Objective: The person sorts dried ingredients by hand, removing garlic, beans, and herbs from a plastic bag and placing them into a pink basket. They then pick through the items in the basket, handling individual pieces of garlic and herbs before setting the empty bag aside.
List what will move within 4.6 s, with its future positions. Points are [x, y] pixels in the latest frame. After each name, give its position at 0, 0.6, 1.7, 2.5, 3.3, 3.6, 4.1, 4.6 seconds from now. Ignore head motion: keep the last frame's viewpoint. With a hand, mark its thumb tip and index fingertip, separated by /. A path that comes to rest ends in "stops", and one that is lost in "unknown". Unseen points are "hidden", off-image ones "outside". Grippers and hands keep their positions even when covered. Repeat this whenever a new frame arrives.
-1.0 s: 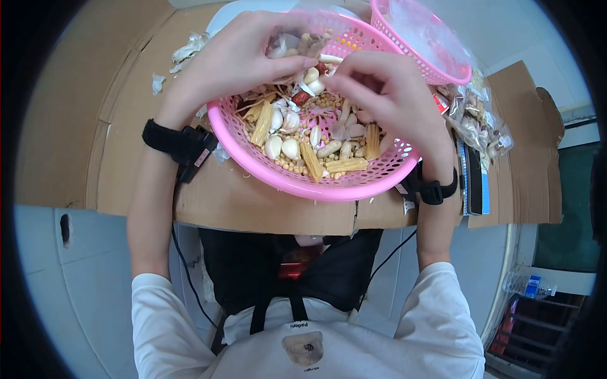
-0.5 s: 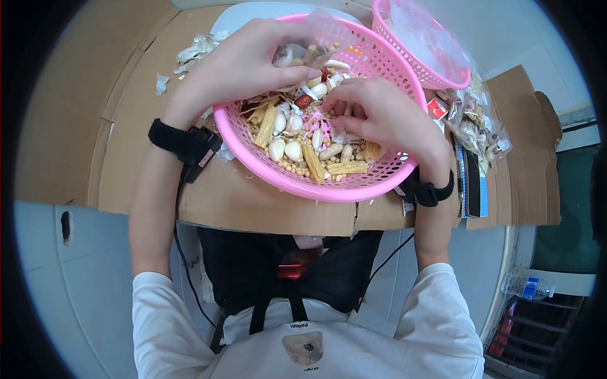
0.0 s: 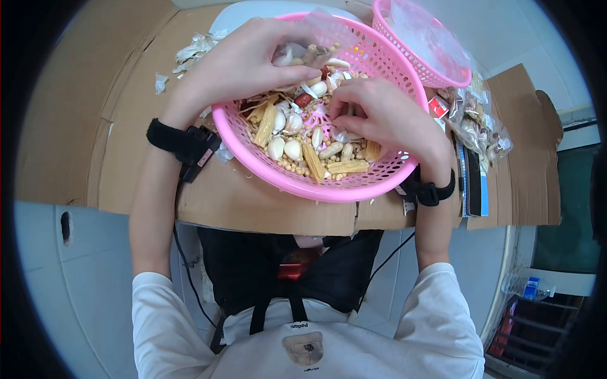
left hand: [315, 75]/[313, 49] [312, 73]/[312, 48] [308, 86]/[328, 55] [308, 89]/[318, 61] [315, 61]/[318, 48] [312, 61]/[319, 46] [315, 64]/[316, 49] [313, 65]/[317, 51]
right hand: [340, 120]/[338, 113] [332, 113]/[337, 108] [357, 58]/[348, 46] [357, 82]/[322, 63] [342, 81]/[342, 76] [338, 117]/[331, 104] [337, 122]/[332, 112] [337, 121]/[334, 113]

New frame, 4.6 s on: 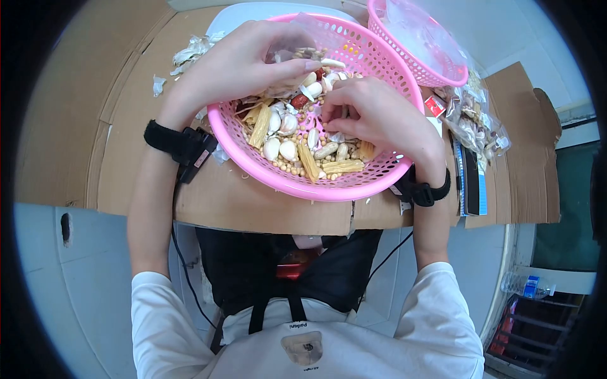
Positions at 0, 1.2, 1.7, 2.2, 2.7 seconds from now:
small clear plastic bag of dried ingredients: [294, 50] [300, 58] [295, 56] [300, 64] [294, 50]
left hand: [307, 67]/[311, 53] [311, 85]/[318, 62] [316, 80]/[318, 55] [318, 94]/[324, 59] [314, 71]/[314, 38]
right hand: [332, 122]/[329, 114] [345, 65]/[344, 58] [345, 34]/[333, 35] [341, 50]/[334, 49] [377, 35]/[369, 45]

